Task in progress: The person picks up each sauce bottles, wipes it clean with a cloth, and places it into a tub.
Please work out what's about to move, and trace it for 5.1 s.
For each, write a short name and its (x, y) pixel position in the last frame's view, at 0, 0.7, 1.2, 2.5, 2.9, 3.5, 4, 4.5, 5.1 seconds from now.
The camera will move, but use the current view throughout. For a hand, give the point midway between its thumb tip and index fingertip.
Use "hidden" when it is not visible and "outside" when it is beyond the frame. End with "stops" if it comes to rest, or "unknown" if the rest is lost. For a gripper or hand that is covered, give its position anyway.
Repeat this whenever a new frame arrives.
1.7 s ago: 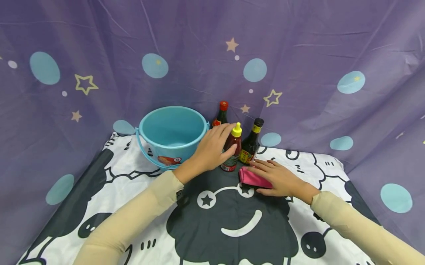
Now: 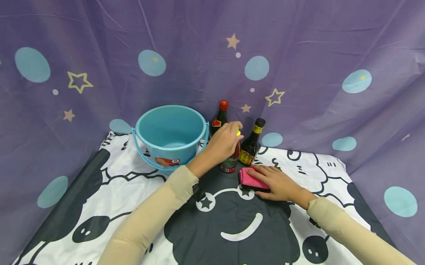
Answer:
red sauce bottle with yellow cap: (232, 154) (221, 165) (219, 170) (222, 167) stops
pink cloth: (256, 179) (255, 177) (255, 178) (254, 177) (254, 177) (253, 177) (252, 179) (252, 178) (251, 160)
left hand: (237, 132) (228, 141) (226, 148) stops
right hand: (246, 182) (246, 182) (245, 182) (244, 182) (242, 183) (241, 179) (240, 183) (239, 184) (240, 165)

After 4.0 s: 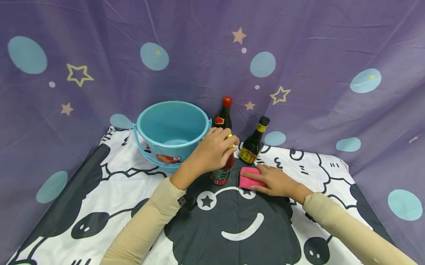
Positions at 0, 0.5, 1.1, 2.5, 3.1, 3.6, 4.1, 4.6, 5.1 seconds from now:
pink cloth: (255, 178) (254, 178) (255, 160) (255, 147) (246, 149) (244, 151) (242, 152) (240, 157) (240, 157)
left hand: (232, 147) (231, 147) (229, 146) (228, 138) (226, 140) (227, 138) stops
right hand: (242, 183) (241, 183) (243, 165) (250, 139) (239, 143) (236, 145) (236, 148) (232, 152) (232, 152)

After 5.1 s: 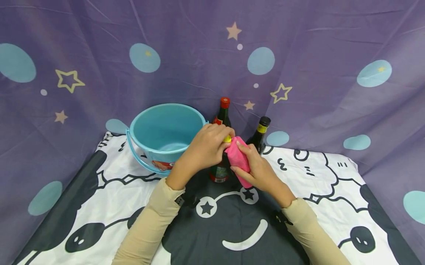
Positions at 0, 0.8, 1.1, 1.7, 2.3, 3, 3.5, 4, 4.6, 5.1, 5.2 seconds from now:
pink cloth: (239, 161) (242, 166) (243, 167) (244, 171) (244, 175) (244, 178) (249, 166) (254, 148) (241, 153) stops
right hand: (230, 156) (232, 161) (233, 162) (233, 166) (232, 170) (232, 172) (240, 161) (249, 140) (236, 142) stops

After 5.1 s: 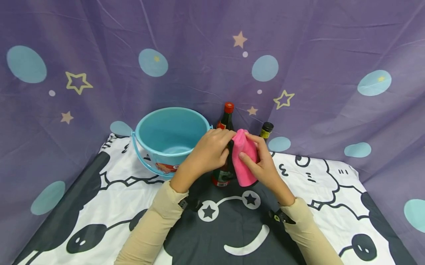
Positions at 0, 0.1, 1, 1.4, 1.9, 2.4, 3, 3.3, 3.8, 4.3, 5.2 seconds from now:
pink cloth: (244, 158) (245, 158) (242, 163) (240, 167) (239, 170) (241, 174) (245, 176) (246, 178) (246, 183) stops
right hand: (239, 146) (239, 146) (233, 156) (232, 159) (232, 163) (232, 167) (234, 169) (235, 171) (234, 177) stops

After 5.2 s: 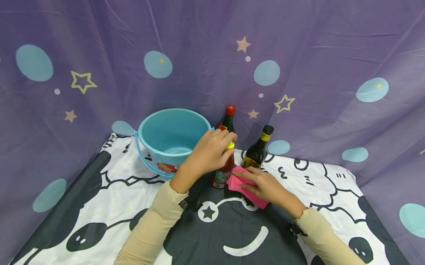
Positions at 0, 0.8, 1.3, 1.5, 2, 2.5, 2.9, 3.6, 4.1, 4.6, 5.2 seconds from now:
pink cloth: (248, 187) (258, 156) (259, 151) (261, 151) (244, 158) (241, 159) (241, 160) (243, 169) (240, 172) (239, 174) (240, 183)
right hand: (233, 181) (249, 147) (256, 141) (259, 141) (237, 149) (234, 152) (233, 153) (233, 160) (231, 165) (229, 168) (227, 178)

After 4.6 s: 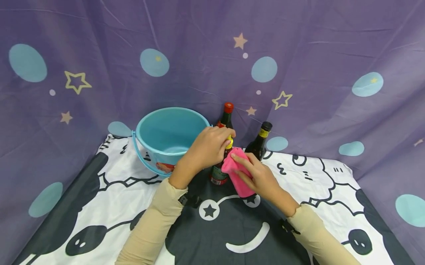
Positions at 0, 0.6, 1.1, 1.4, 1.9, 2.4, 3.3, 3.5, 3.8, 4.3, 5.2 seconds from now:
pink cloth: (239, 172) (240, 181) (238, 188) (237, 190) (237, 189) (238, 187) (248, 155) (247, 156) (248, 156) (244, 158) (242, 167)
right hand: (228, 166) (227, 176) (225, 183) (225, 185) (224, 188) (228, 185) (241, 148) (240, 149) (242, 149) (237, 153) (232, 164)

